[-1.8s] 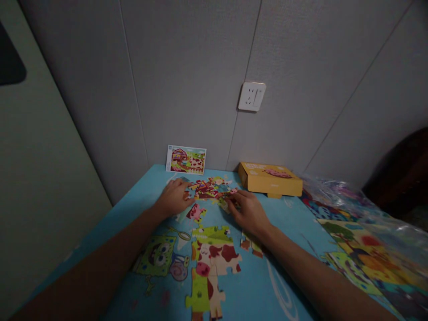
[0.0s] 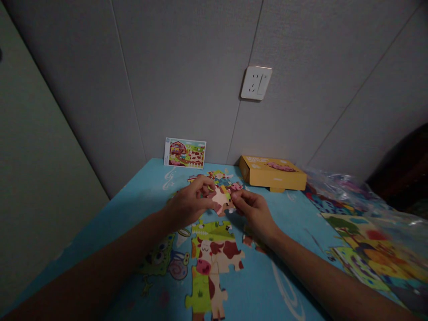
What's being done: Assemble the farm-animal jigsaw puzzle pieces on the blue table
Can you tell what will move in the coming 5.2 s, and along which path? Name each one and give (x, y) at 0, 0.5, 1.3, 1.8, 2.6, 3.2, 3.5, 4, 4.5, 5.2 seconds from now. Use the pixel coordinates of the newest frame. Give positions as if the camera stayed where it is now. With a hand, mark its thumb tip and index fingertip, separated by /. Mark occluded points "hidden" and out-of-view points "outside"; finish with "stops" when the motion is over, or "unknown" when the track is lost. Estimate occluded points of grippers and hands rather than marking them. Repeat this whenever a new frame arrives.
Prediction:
cream and brown cow-body puzzle piece: (221, 200) (218, 199) (236, 192) (239, 194) (233, 275) (227, 271) (228, 276) (227, 278) (227, 281) (227, 283)
joined cow puzzle section: (211, 263) (211, 263) (211, 263) (213, 264) (206, 253) stops
green and brown puzzle piece: (209, 194) (213, 211) hidden hidden hidden hidden hidden hidden hidden hidden
right hand: (230, 195)/(232, 206) (223, 210)/(221, 189) (232, 200)/(234, 193) (236, 199)/(238, 189) (228, 267)/(227, 261) (219, 267)/(218, 262) (217, 273)/(222, 265) (225, 272)/(218, 268) (226, 283)/(215, 278) (230, 281)/(217, 283)

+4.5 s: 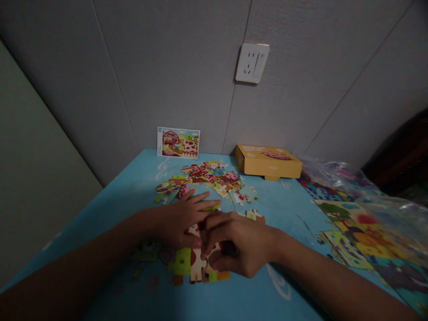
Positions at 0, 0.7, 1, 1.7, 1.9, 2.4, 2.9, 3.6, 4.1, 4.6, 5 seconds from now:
cream and brown cow-body puzzle piece: (215, 266) (216, 268) (217, 263) (213, 266) (213, 267) (214, 223) (212, 230) (217, 225) (218, 253) (219, 201) (217, 224)
left hand: (202, 249)/(226, 216) (205, 239)/(224, 218) (204, 241)/(222, 221) (206, 243)/(223, 216) (205, 242)/(223, 217) (205, 243)/(216, 227) (206, 244)/(216, 225) (205, 203)/(212, 205) (208, 222)/(199, 231) (208, 201)/(205, 212) (206, 204)/(199, 215)
right hand: (215, 267)/(204, 263) (219, 265)/(207, 268) (222, 241)/(228, 248) (217, 297)/(219, 248) (215, 286)/(215, 250) (214, 225)/(216, 201) (213, 221)/(215, 219) (214, 209)/(217, 192) (206, 246)/(208, 224) (217, 200)/(222, 203) (212, 211)/(217, 217)

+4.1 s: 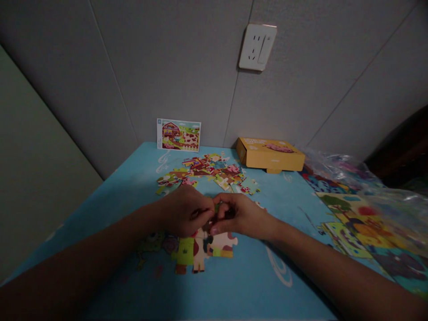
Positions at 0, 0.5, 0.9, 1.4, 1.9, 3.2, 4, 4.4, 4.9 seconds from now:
cream and brown cow-body puzzle piece: (222, 243) (222, 193) (221, 215) (220, 255) stops
left hand: (211, 214)/(202, 222) (211, 193)/(207, 204) (209, 196)/(202, 207) (205, 226)/(197, 226) (207, 248)/(200, 229) (205, 234)/(200, 228) (208, 209)/(203, 213) stops
right hand: (210, 237)/(210, 216) (220, 191)/(225, 195) (216, 203)/(220, 209) (217, 245)/(228, 248) (217, 248)/(234, 237) (228, 252)/(234, 258) (236, 222)/(248, 223) (237, 278)/(219, 237) (234, 218)/(245, 216)

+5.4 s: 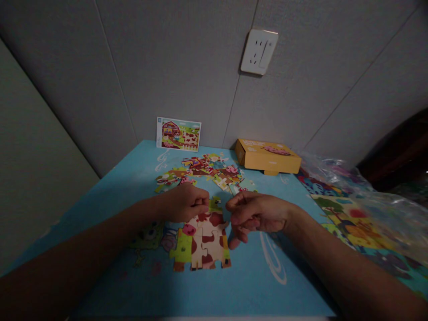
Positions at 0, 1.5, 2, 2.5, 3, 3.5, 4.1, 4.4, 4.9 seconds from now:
cream and brown cow-body puzzle piece: (216, 251) (226, 261) (239, 258) (243, 254) stops
white fence puzzle piece: hidden hidden hidden hidden (221, 181) (221, 181) (221, 181) (225, 175) (228, 166)
left hand: (206, 212)/(202, 215) (201, 240)/(204, 236) (204, 237)/(209, 235) (183, 169)/(177, 163) (185, 170)/(178, 160) (193, 183)/(196, 170) (200, 208)/(214, 190) (201, 209)/(213, 190) (207, 203)/(212, 163)
right hand: (233, 226)/(247, 215) (226, 246)/(214, 242) (244, 249)/(229, 253) (237, 269)/(222, 271) (237, 173)/(240, 169) (228, 180)/(233, 170) (221, 187)/(226, 167) (227, 181)/(229, 170) (234, 172)/(236, 167)

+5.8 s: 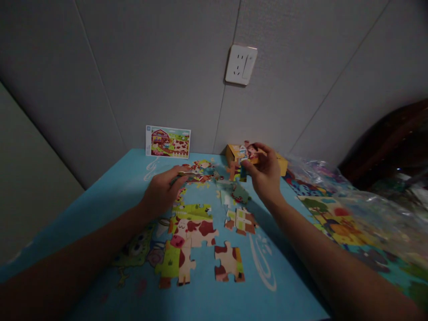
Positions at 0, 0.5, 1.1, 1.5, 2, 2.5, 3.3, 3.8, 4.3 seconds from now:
white fence puzzle piece: (187, 174) (189, 188) (187, 183) hidden hidden hidden hidden hidden hidden
red barn puzzle piece: (243, 155) (235, 170) (248, 173) (240, 201) (240, 201) (240, 201) (240, 200) (236, 201) (235, 200)
green patterned puzzle piece: (238, 192) (240, 192) (240, 192) (241, 188) (246, 184) (240, 186) hidden hidden hidden
brown multicolored puzzle piece: (237, 171) (238, 179) (255, 186) (259, 190) (263, 197) hidden hidden hidden hidden
left hand: (187, 177)/(192, 174) (183, 185)/(193, 186) (189, 179)/(181, 187) (188, 180)/(180, 189) (188, 181)/(180, 192) (188, 181)/(182, 190) (187, 180)/(184, 186) (191, 183)/(188, 191) (185, 182)/(176, 166)
right hand: (243, 162)/(252, 146) (239, 174)/(234, 168) (255, 174)/(246, 168) (246, 193)/(243, 184) (251, 178)/(247, 183) (238, 193)/(236, 188) (245, 226)/(244, 214) (227, 193)/(226, 184) (229, 177)/(234, 184)

